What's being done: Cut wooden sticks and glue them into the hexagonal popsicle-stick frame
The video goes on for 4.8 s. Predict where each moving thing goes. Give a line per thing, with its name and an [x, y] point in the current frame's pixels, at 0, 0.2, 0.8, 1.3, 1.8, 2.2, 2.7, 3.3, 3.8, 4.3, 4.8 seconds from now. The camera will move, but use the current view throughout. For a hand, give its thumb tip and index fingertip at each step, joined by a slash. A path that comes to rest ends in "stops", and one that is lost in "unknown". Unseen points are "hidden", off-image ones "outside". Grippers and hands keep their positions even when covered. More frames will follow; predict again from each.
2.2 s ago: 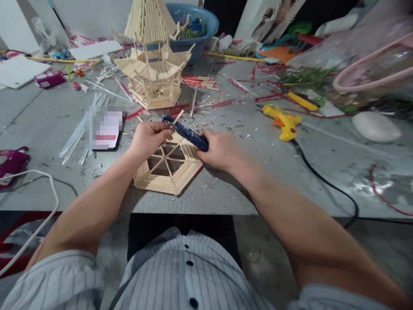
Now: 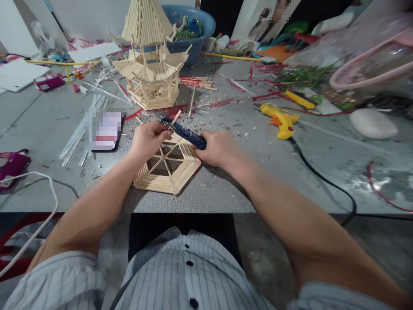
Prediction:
dark blue cutting pliers: [187, 135] [187, 135] [186, 132] [187, 133] [187, 132] [186, 129] [194, 125] [195, 128] stops
short wooden stick: [170, 126] [171, 126] [170, 126] [170, 125] [170, 124] [168, 126] [171, 127] [163, 174] [164, 176] [163, 176] [170, 168]
left hand: [169, 133]/[168, 134] [169, 134]/[168, 133] [169, 133]/[164, 135] [170, 131]/[166, 133] [169, 131]/[166, 134] [171, 131]/[167, 136] [172, 133]/[173, 139] [167, 174]/[166, 177] [165, 176]/[167, 179] [165, 177]/[166, 178] [167, 170]/[168, 172]
right hand: [193, 147]/[198, 143] [193, 147]/[198, 143] [189, 146]/[197, 132] [190, 144]/[200, 141] [188, 144]/[199, 143] [189, 142]/[199, 145] [196, 139]/[203, 129] [194, 142]/[202, 130] stops

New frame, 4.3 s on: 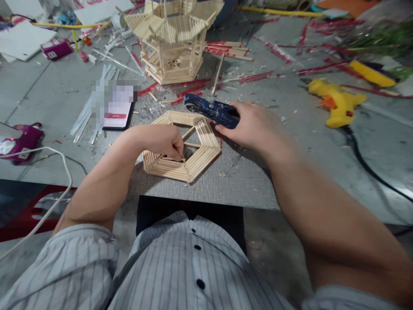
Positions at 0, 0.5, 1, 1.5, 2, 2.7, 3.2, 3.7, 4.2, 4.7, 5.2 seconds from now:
dark blue cutting pliers: [215, 111] [217, 107] [211, 106] [209, 109] [209, 109] [208, 111] [207, 112] [206, 111] [207, 110] [206, 112] [217, 102]
short wooden stick: [176, 159] [184, 151] [185, 105] [184, 107] [185, 108] [186, 108] [185, 107] [182, 109] [184, 107] [185, 105] [189, 102]
left hand: [177, 160]/[179, 162] [180, 153]/[181, 155] [190, 109]/[181, 115] [188, 112]/[183, 114] [190, 110]/[185, 117] [192, 109]/[184, 118] [188, 110]/[184, 117] [186, 113]/[182, 120] [188, 110]/[184, 119] [187, 111]/[183, 121] [189, 107]/[184, 114]
right hand: [217, 128]/[224, 110] [216, 125]/[225, 108] [215, 126]/[221, 101] [215, 127]/[218, 105] [216, 128]/[219, 108] [217, 129]/[219, 123] [216, 131]/[219, 126] [215, 128]/[219, 116] [216, 128]/[219, 120] [215, 129]/[219, 124] [218, 122]/[225, 108]

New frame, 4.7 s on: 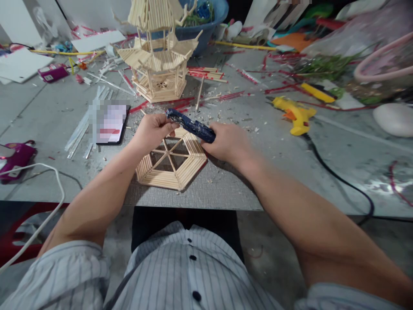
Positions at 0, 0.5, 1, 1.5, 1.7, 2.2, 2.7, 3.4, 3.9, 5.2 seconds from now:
dark blue cutting pliers: [192, 127] [201, 118] [194, 124] [194, 126] [193, 126] [193, 126] [226, 95] [211, 117] [210, 119] [210, 120]
short wooden stick: [174, 122] [176, 120] [172, 123] [172, 123] [172, 124] [173, 122] [176, 118] [167, 167] [167, 170] [168, 171]
right hand: [201, 141]/[205, 137] [204, 135]/[209, 123] [202, 141]/[204, 122] [202, 141]/[203, 126] [202, 142]/[204, 129] [203, 142]/[204, 137] [219, 120]/[226, 103] [217, 133]/[222, 117] [214, 134]/[217, 119] [215, 136]/[218, 119]

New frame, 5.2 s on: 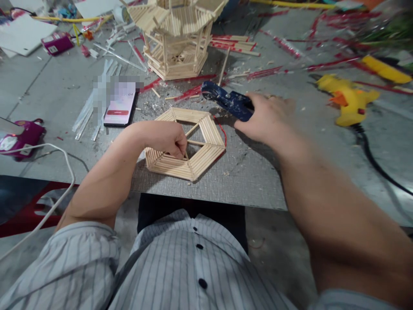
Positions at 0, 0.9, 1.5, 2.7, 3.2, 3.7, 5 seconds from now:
short wooden stick: [178, 158] [179, 159] [178, 158] [180, 159] [195, 152] [195, 153] [192, 152]
hexagonal wooden stick frame: [185, 141] [185, 141] [185, 141] [185, 141] [195, 135] stops
left hand: [178, 157]/[180, 159] [180, 159]/[181, 161] [180, 159]/[181, 162] [181, 159]/[184, 163] [197, 151]/[201, 152] [191, 152]/[200, 154] [189, 154]/[194, 158]

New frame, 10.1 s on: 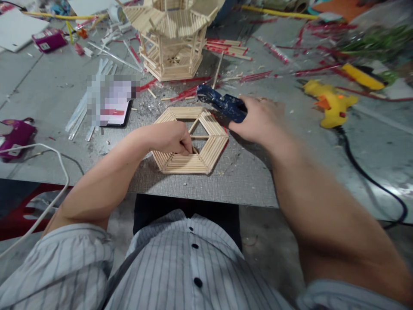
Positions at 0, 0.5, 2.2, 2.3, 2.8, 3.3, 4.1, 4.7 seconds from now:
dark blue cutting pliers: [225, 104] [227, 103] [247, 96] stops
short wooden stick: [188, 153] [188, 153] [190, 103] [186, 97] [176, 91] [174, 91] [178, 92] [179, 92]
yellow hot glue gun: [331, 102] [331, 102] [354, 68] [380, 34] [352, 23] [246, 102] [240, 109] [241, 109]
left hand: [187, 155]/[191, 159] [186, 154]/[191, 159] [191, 109]/[188, 109] [191, 102]/[184, 105] [179, 92]/[172, 95] [177, 88]/[169, 95] [181, 89]/[172, 97] [180, 90]/[174, 97]
right hand: [222, 121]/[233, 102] [222, 119]/[235, 103] [342, 87]/[348, 84] [363, 65]/[360, 69] [278, 77]/[289, 70] [217, 121]/[228, 113] [215, 124]/[225, 116] [215, 125]/[224, 115]

